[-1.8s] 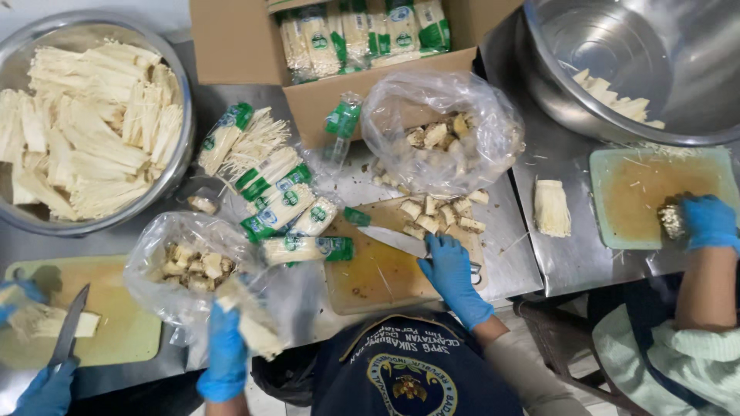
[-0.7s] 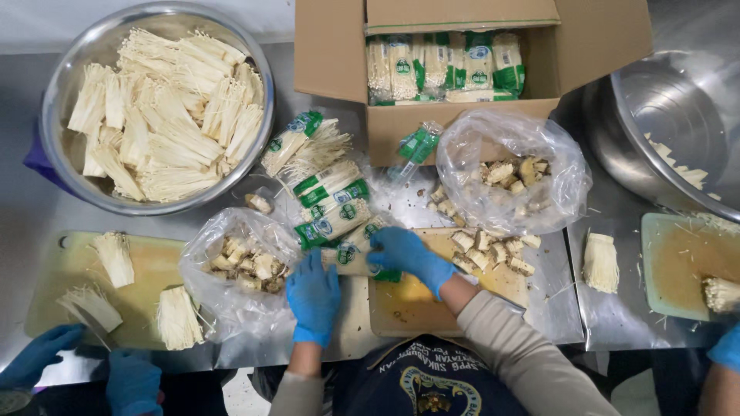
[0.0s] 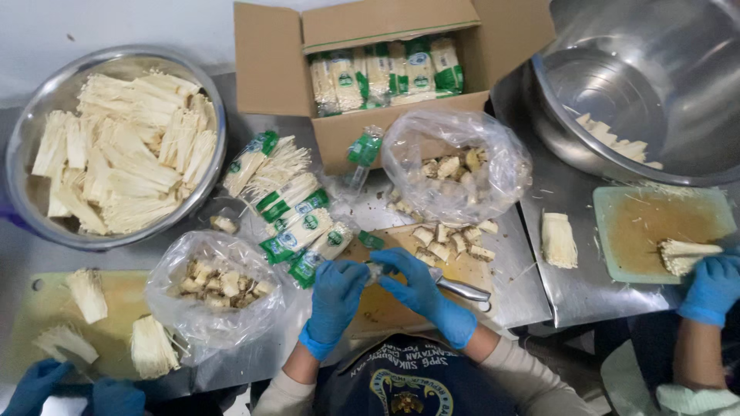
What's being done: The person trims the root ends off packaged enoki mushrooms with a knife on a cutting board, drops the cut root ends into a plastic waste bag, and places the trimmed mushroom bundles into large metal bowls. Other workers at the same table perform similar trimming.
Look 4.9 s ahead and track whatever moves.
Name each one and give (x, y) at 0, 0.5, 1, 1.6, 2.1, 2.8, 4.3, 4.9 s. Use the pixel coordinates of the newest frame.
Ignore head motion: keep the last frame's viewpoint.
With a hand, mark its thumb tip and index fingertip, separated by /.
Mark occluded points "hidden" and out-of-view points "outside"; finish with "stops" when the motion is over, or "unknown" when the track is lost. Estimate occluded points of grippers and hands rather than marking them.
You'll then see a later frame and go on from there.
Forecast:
enoki mushroom bundle: (372, 272) (366, 275) (359, 278) (309, 282) (354, 276) (412, 225) (428, 245) (360, 275)
green and clear plastic wrapper: hidden hidden (369, 275) (335, 293) (366, 294) (392, 240) (373, 234) (376, 206)
left hand: (365, 277)/(366, 271) (388, 289)/(393, 286) (326, 282)/(327, 278) (258, 261)/(265, 259) (324, 240)/(329, 245) (387, 262)/(379, 239) (378, 228)/(359, 181) (366, 287)/(365, 254)
right hand: (382, 278)/(381, 254) (399, 284)/(402, 282) (463, 244)/(459, 247) (470, 203)/(476, 171) (387, 291)/(379, 284) (396, 247)/(384, 237) (447, 271)/(442, 238) (441, 297)/(440, 277)

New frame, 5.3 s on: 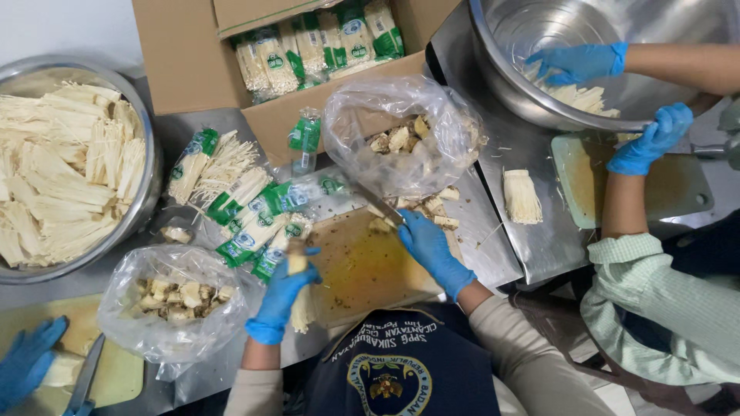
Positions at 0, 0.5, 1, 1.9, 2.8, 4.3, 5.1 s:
steel kitchen knife: (387, 210) (394, 252) (393, 265) (397, 261) (380, 253) (339, 268) (339, 268)
enoki mushroom bundle: (301, 289) (373, 259) (358, 267) (358, 252) (552, 204) stops
enoki mushroom bundle: (281, 246) (281, 246) (281, 246) (281, 246) (281, 246) (282, 242) (271, 266)
green and clear plastic wrapper: (277, 251) (277, 251) (277, 251) (277, 251) (277, 251) (280, 248) (279, 269)
left hand: (314, 271)/(317, 250) (383, 265)/(367, 250) (383, 263)/(366, 248) (367, 262)/(349, 234) (350, 267)/(350, 262) (267, 243)/(236, 206) (322, 254)/(319, 256)
right hand: (403, 228)/(402, 211) (417, 282)/(414, 265) (402, 279)/(401, 273) (346, 283)/(342, 257) (410, 272)/(412, 248) (314, 227)/(312, 209) (335, 251)/(339, 247)

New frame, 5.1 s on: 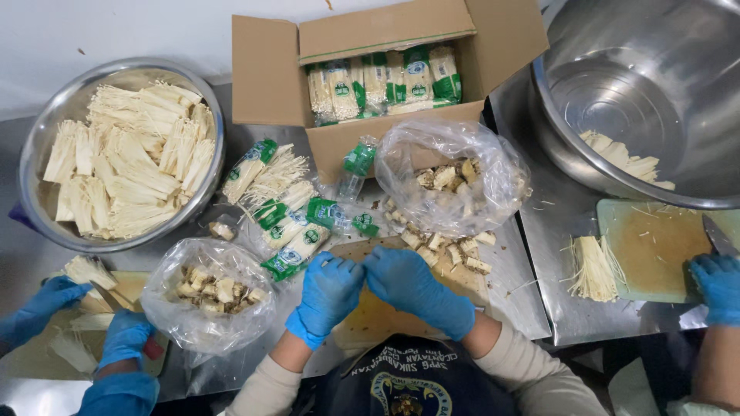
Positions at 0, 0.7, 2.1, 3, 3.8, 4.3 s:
steel kitchen knife: (400, 298) (400, 298) (400, 298) (400, 298) (417, 302) (406, 284)
enoki mushroom bundle: (312, 278) (301, 304) (381, 284) (435, 219) (320, 326) (384, 294)
green and clear plastic wrapper: (318, 282) (318, 306) (376, 305) (318, 223) (263, 207) (263, 207)
left hand: (359, 276)/(357, 277) (234, 297)/(241, 291) (369, 253)/(369, 254) (307, 264)/(292, 237) (333, 307)/(343, 299) (386, 302)/(380, 282)
right hand: (371, 275)/(375, 272) (460, 229)/(459, 218) (378, 305)/(367, 278) (436, 222)/(433, 205) (429, 313)/(428, 290) (426, 294)/(425, 281)

